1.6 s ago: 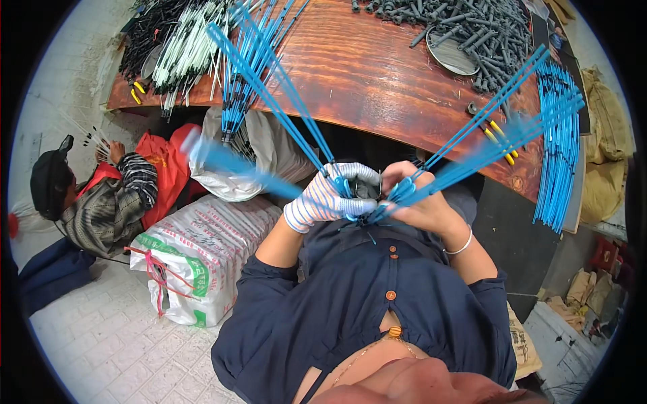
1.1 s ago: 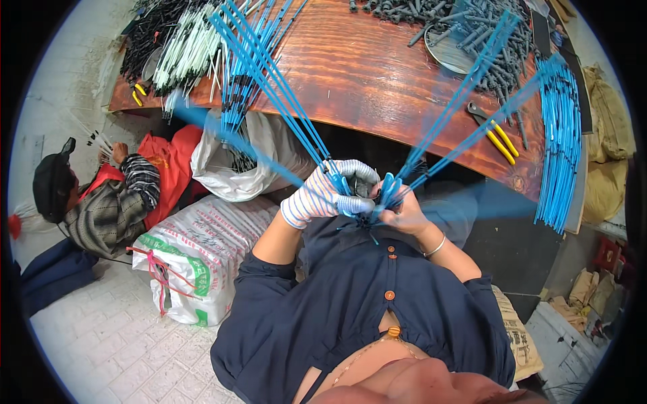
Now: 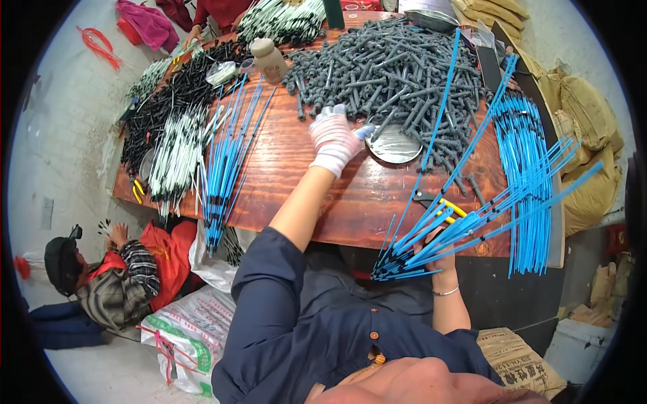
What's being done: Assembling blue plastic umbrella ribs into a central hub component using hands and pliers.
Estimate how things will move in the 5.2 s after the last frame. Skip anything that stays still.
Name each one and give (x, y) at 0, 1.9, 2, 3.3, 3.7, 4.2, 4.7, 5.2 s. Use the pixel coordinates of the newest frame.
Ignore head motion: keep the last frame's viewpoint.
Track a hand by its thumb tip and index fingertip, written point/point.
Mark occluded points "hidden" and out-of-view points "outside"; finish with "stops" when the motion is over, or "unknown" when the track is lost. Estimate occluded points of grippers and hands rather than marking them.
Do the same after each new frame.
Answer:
blue umbrella rib assembly: (440, 230) (391, 306) (390, 306) (386, 309) (388, 304) (345, 268) (318, 270) (329, 282)
gray plastic hub: hidden (370, 305) (369, 305) (363, 310) (372, 304) (356, 276) (311, 282) (325, 292)
left hand: (367, 129)/(341, 111) (364, 322)/(376, 294) (363, 322)/(376, 295) (366, 328)/(372, 307) (361, 323)/(369, 295) (324, 263)/(316, 229) (316, 292)/(313, 272) (328, 308)/(326, 277)
right hand: (436, 240)/(429, 241) (372, 311)/(377, 298) (373, 311)/(375, 298) (373, 313)/(371, 297) (369, 313)/(368, 294) (346, 292)/(348, 279) (333, 311)/(325, 283) (335, 298)/(337, 280)

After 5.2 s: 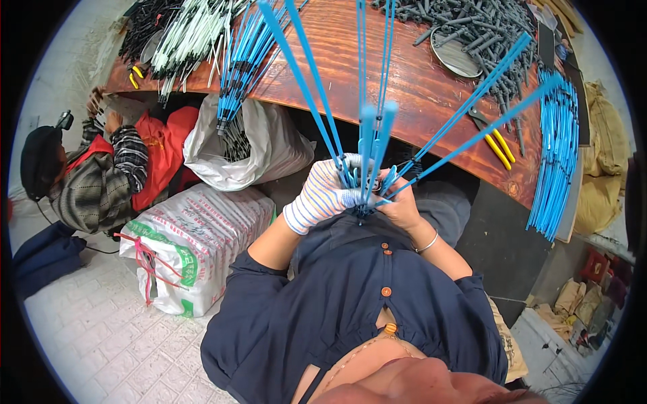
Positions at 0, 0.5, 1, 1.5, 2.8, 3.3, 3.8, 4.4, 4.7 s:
blue umbrella rib assembly: (369, 177) (376, 169) (389, 180) (384, 179) (383, 170) (387, 171) (380, 170) (369, 147) (350, 158)
gray plastic hub: (371, 184) (375, 185) (372, 186) (369, 184) (369, 180) (367, 180) (366, 180) (355, 178) (350, 177)
yellow-handled pliers: (490, 136) (490, 136) (490, 136) (490, 136) (490, 136) (490, 136) (490, 136) (487, 130) (470, 156)
left hand: (374, 203)/(372, 167) (379, 201)/(381, 168) (380, 203)/(380, 176) (379, 200)/(375, 170) (378, 199)/(370, 173) (387, 196)/(373, 181) (386, 194)/(373, 182) (377, 181)/(376, 171) (374, 189)/(374, 173)
right hand: (367, 200)/(370, 180) (371, 201)/(376, 181) (374, 189)/(383, 196) (377, 192)/(379, 192) (378, 191)/(377, 183) (383, 190)/(388, 172) (383, 185)/(388, 183) (501, 151)/(505, 130) (473, 174)/(475, 163)

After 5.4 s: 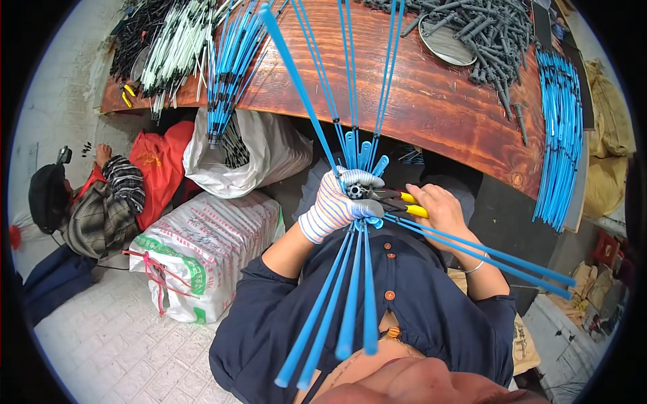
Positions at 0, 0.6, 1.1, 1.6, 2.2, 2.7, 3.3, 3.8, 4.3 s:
blue umbrella rib assembly: (362, 187) (359, 174) (356, 173) (356, 177) (365, 175) (368, 181) (289, 79) (252, 30) (222, 89)
gray plastic hub: (355, 191) (353, 187) (353, 180) (356, 183) (366, 183) (368, 191) hidden hidden hidden
yellow-handled pliers: (399, 201) (406, 220) (409, 199) (405, 221) (411, 201) (412, 205) (473, 127) (495, 129) (493, 130)
left hand: (383, 216)/(378, 185) (379, 215)/(379, 184) (378, 202)/(376, 179) (378, 214)/(379, 184) (390, 212)/(386, 182) (397, 218)/(386, 192) (292, 79)/(278, 77) (235, 23)/(218, 30) (286, 62)/(274, 35)
right hand: (418, 216)/(411, 188) (416, 245)/(398, 240) (416, 218)/(422, 194) (415, 224)/(413, 229) (424, 217)/(419, 194) (418, 215)/(424, 205) (471, 141)/(487, 136) (501, 147)/(512, 144) (451, 258)/(450, 261)

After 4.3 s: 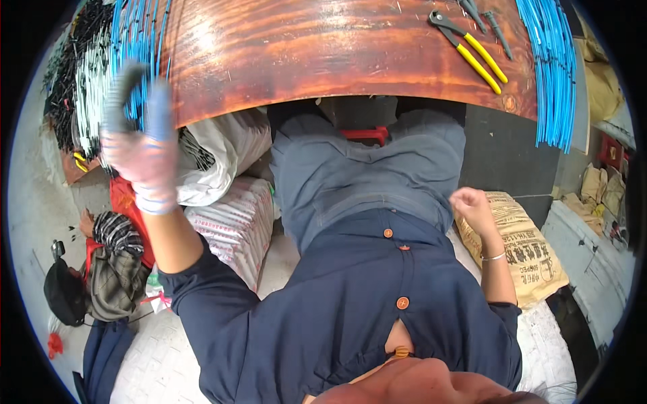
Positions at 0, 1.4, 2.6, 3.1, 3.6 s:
left hand: (162, 82)/(137, 63) (365, 221)/(359, 209) (244, 233)/(259, 241) (316, 324)/(312, 321) (311, 304)/(309, 300)
right hand: (452, 200)/(451, 203) (389, 222)/(387, 207) (480, 219)/(476, 215) (464, 287)/(466, 282) (459, 300)/(462, 297)

